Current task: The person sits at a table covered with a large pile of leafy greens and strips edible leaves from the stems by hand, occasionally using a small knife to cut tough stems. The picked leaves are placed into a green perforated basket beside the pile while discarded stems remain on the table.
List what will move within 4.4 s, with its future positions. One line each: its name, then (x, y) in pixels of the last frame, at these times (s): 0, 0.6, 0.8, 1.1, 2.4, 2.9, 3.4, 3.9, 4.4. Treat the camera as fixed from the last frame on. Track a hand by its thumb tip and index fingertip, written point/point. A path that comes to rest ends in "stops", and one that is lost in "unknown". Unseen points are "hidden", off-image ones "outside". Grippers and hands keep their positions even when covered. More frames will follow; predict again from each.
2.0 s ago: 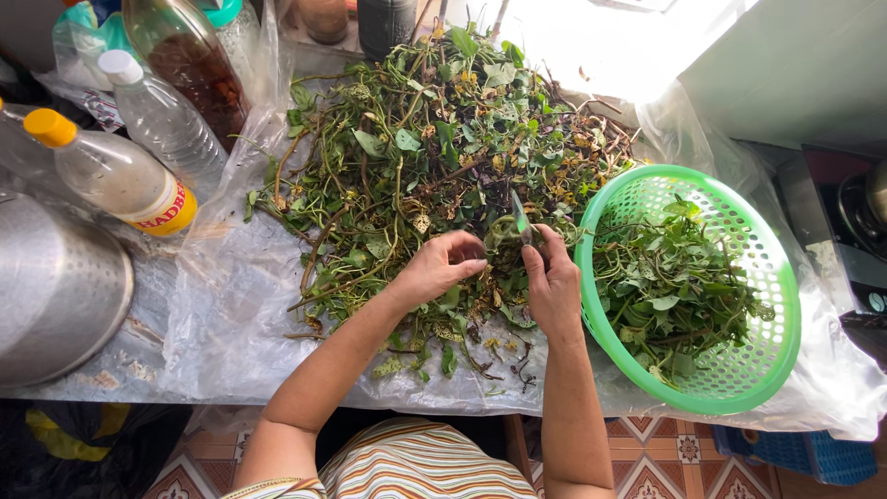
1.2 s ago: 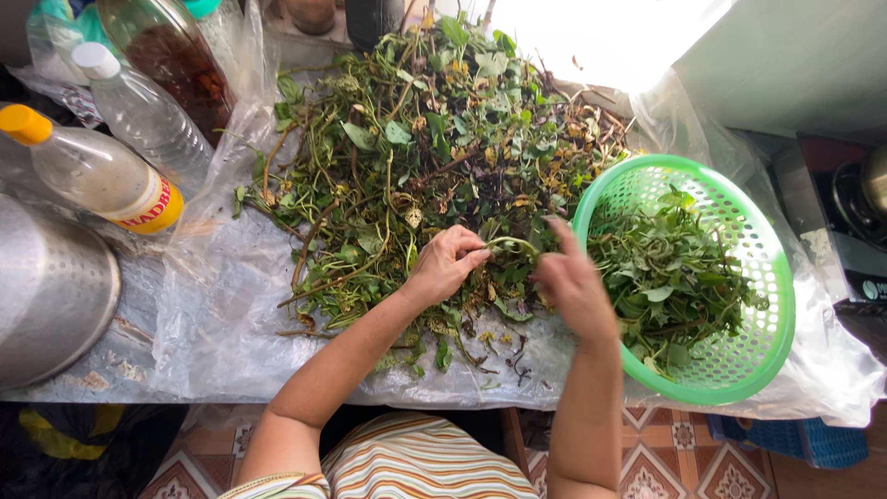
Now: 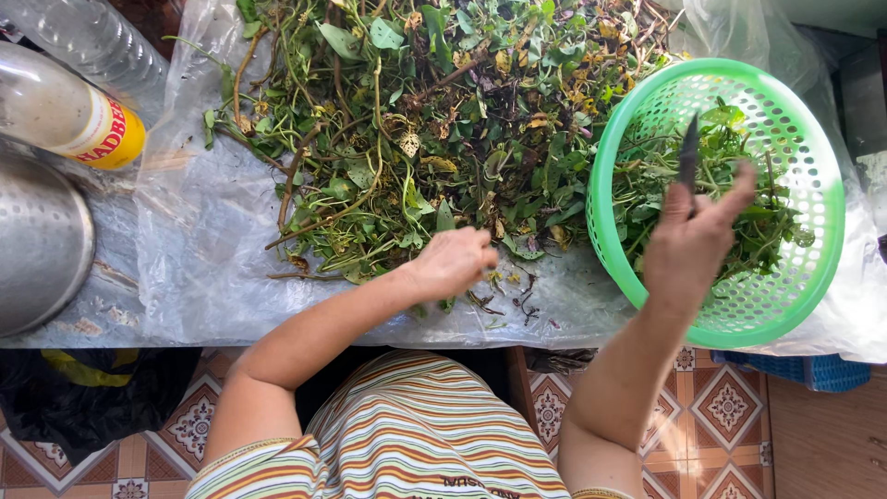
small kitchen knife: (687, 166) (555, 204) (511, 187) (553, 151) (539, 167) (529, 158) (502, 186) (690, 174) (630, 206)
thin green leafy stem: hidden (495, 194) (502, 200) (514, 169) (507, 167) (497, 179) (501, 196) (603, 170) hidden
left hand: (478, 271)/(486, 266) (492, 186)/(496, 180) (504, 194)/(512, 189) (488, 193)/(496, 193) (484, 187)/(499, 198) (471, 188)/(479, 194) (500, 187)/(506, 188) (580, 177)/(582, 167) (605, 237)/(585, 228)
right hand: (672, 180)/(738, 162) (554, 224)/(581, 170) (522, 204)/(539, 162) (552, 172)/(575, 151) (547, 190)/(561, 134) (533, 174)/(555, 159) (513, 203)/(524, 172) (681, 172)/(691, 155) (618, 231)/(646, 184)

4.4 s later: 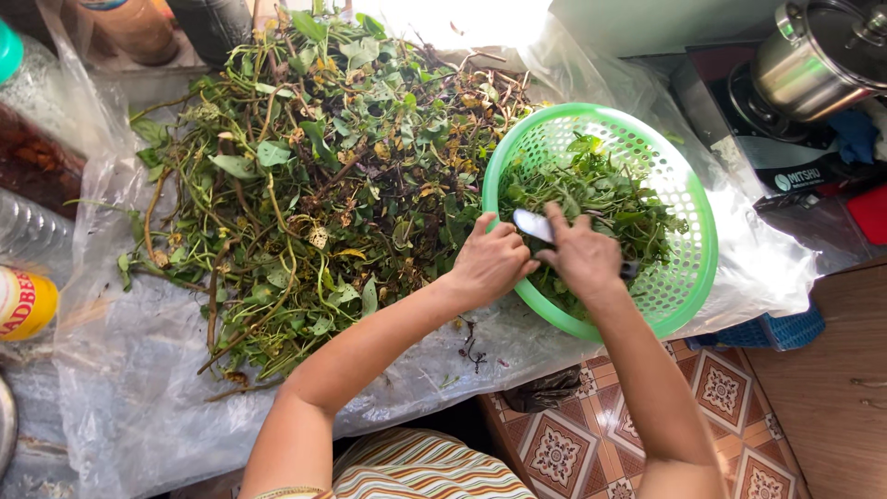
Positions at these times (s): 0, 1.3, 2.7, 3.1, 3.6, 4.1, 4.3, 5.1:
small kitchen knife: (549, 233) (417, 242) (473, 227) (497, 208) (477, 211) (456, 214) (468, 201) (417, 250)
long green leafy vine: hidden (324, 190) (439, 232) (444, 231) (444, 230) (422, 234) (433, 241) (425, 258)
left hand: (534, 267)/(515, 263) (351, 227)/(343, 227) (407, 242)/(413, 231) (411, 271)/(414, 266) (410, 272)/(406, 265) (386, 257)/(387, 243) (401, 270)/(401, 263) (413, 274)/(404, 265)
right hand: (547, 258)/(556, 211) (422, 249)/(413, 228) (476, 246)/(483, 217) (496, 221)/(504, 199) (577, 195)/(621, 167) (467, 233)/(470, 208) (475, 221)/(480, 201) (433, 266)/(437, 244)

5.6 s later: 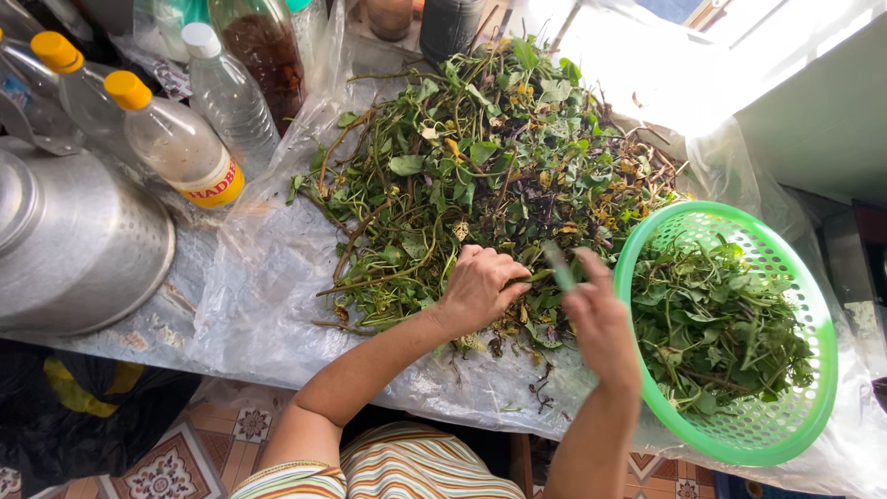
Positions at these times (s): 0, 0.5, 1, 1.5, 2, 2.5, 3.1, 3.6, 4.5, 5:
small kitchen knife: (561, 270) (709, 286) (626, 284) (555, 262) (568, 268) (573, 251) (674, 267) (558, 274) (599, 237) (529, 256)
thin brownish stem: hidden hidden (583, 163) (551, 245) (541, 248) (543, 261) hidden hidden hidden hidden
left hand: (526, 288)/(523, 277) (523, 170)/(512, 154) (546, 139)/(551, 132) (536, 250)/(545, 245) (522, 253)/(524, 244) (514, 268)/(511, 264) (549, 295)/(548, 294) (509, 236)/(507, 235) (481, 268)/(477, 264) (483, 260)/(482, 255)
right hand: (568, 297)/(582, 251) (695, 291)/(767, 296) (625, 300)/(642, 258) (555, 274)/(566, 236) (576, 275)/(575, 238) (570, 269)/(588, 253) (672, 251)/(675, 253) (569, 274)/(567, 239) (587, 245)/(595, 226) (530, 274)/(554, 245)

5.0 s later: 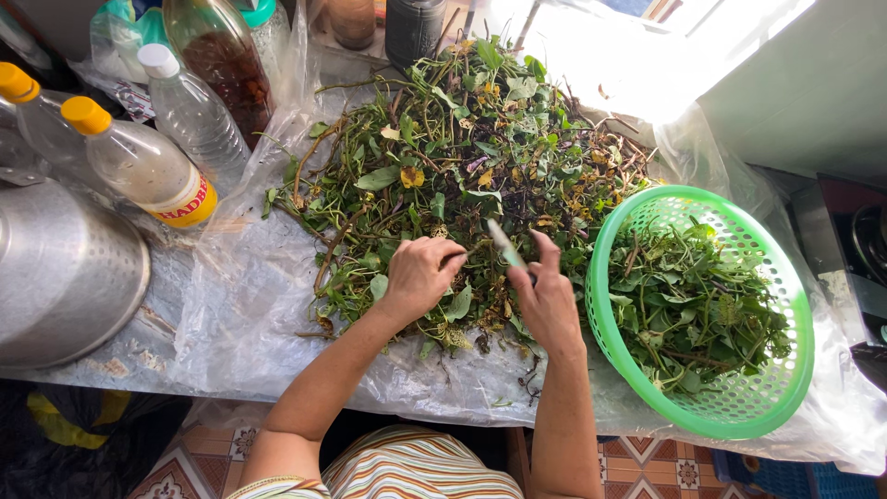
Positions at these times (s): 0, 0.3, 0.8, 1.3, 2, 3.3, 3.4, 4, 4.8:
small kitchen knife: (510, 252) (531, 248) (516, 268) (524, 272) (535, 276) (507, 286) (587, 304) (666, 347) (660, 266)
curved green leafy stem: (474, 248) (498, 241) (496, 260) (537, 294) (498, 273) (499, 296) (549, 282) hidden hidden
left hand: (465, 259)/(464, 255) (466, 245)/(475, 237) (476, 259)/(487, 262) (501, 310)/(502, 303) (469, 270)/(475, 264) (493, 290)/(492, 278) (517, 294)/(518, 270) (616, 250)/(616, 251) (657, 207)/(656, 211)
right hand: (513, 269)/(535, 239) (534, 267)/(539, 251) (520, 276)/(509, 253) (642, 248)/(680, 244) (537, 285)/(532, 273) (515, 308)/(522, 285) (593, 314)/(599, 292) (647, 328)/(684, 309) (632, 275)/(638, 258)

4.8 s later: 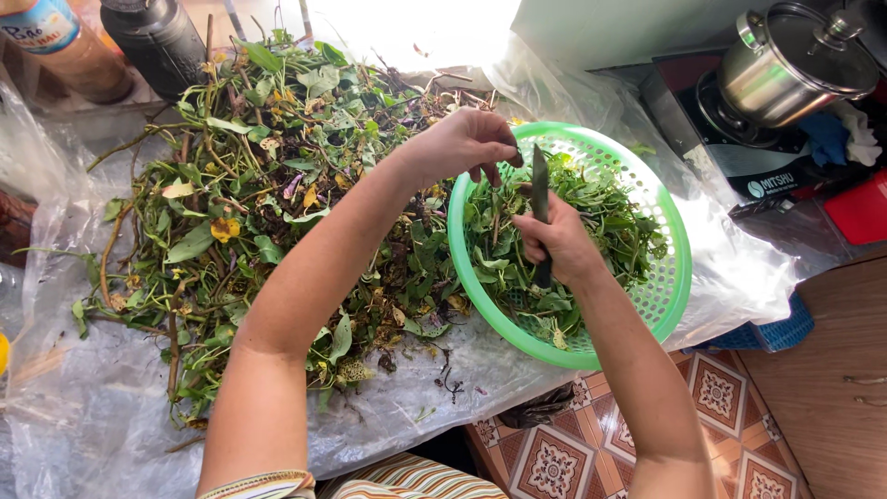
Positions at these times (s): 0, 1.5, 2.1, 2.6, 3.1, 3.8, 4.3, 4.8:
small kitchen knife: (541, 205) (420, 271) (461, 282) (453, 271) (448, 258) (377, 238) (419, 285) (419, 249)
green sprig with yellowish leaves: hidden hidden hidden (383, 81) (359, 142) (422, 235) (370, 259) (399, 277)
left hand: (511, 152)/(514, 155) (287, 227)/(283, 212) (463, 145)/(459, 143) (334, 72)/(338, 77) (321, 178)/(323, 171) (378, 253)/(382, 242) (324, 236)/(328, 222) (369, 290)/(366, 270)
right hand: (518, 224)/(520, 204) (421, 279)/(418, 257) (459, 301)/(468, 267) (453, 292)/(455, 260) (448, 280)/(451, 245) (391, 250)/(399, 222) (429, 292)/(410, 248) (433, 272)/(444, 257)

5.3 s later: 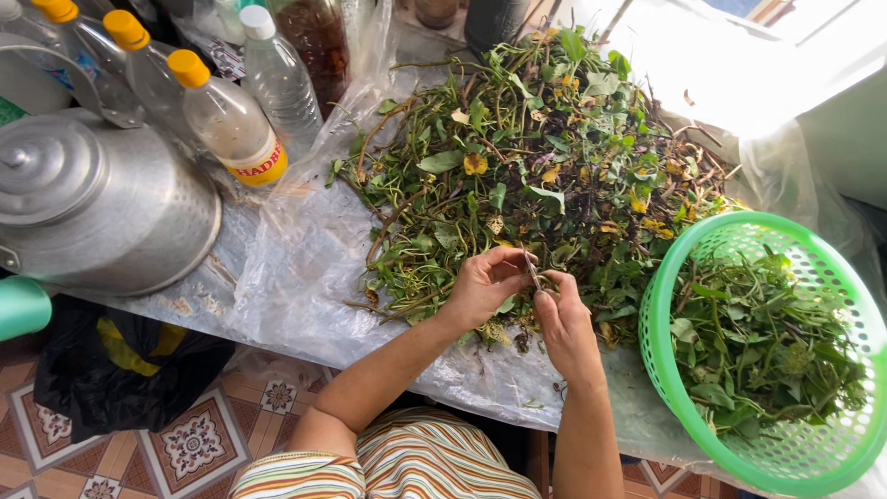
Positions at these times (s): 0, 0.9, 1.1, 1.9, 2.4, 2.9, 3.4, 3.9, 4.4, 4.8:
small kitchen knife: (534, 273) (575, 272) (580, 277) (608, 268) (687, 257) (593, 255) (700, 265) (582, 277) (675, 277) (773, 290)
long thick brown vine stem: hidden (547, 289) (569, 272) (549, 245) (551, 261) (569, 252) (593, 288) (579, 293) (586, 293) (573, 290)
left hand: (529, 277)/(533, 254) (523, 303)/(537, 290) (520, 313)/(530, 288) (534, 252)/(531, 245) (539, 268)/(536, 264) (560, 264)/(567, 244) (556, 308)/(559, 291) (577, 291)/(586, 275) (554, 294)/(558, 286) (568, 291)/(559, 289)
right hand: (542, 292)/(548, 273) (566, 278)/(545, 269) (560, 282)/(550, 286) (602, 292)/(640, 254) (677, 267)/(703, 267) (593, 275)/(615, 253) (693, 271)/(706, 272) (591, 302)/(616, 263) (670, 285)/(694, 288) (755, 295)/(783, 307)

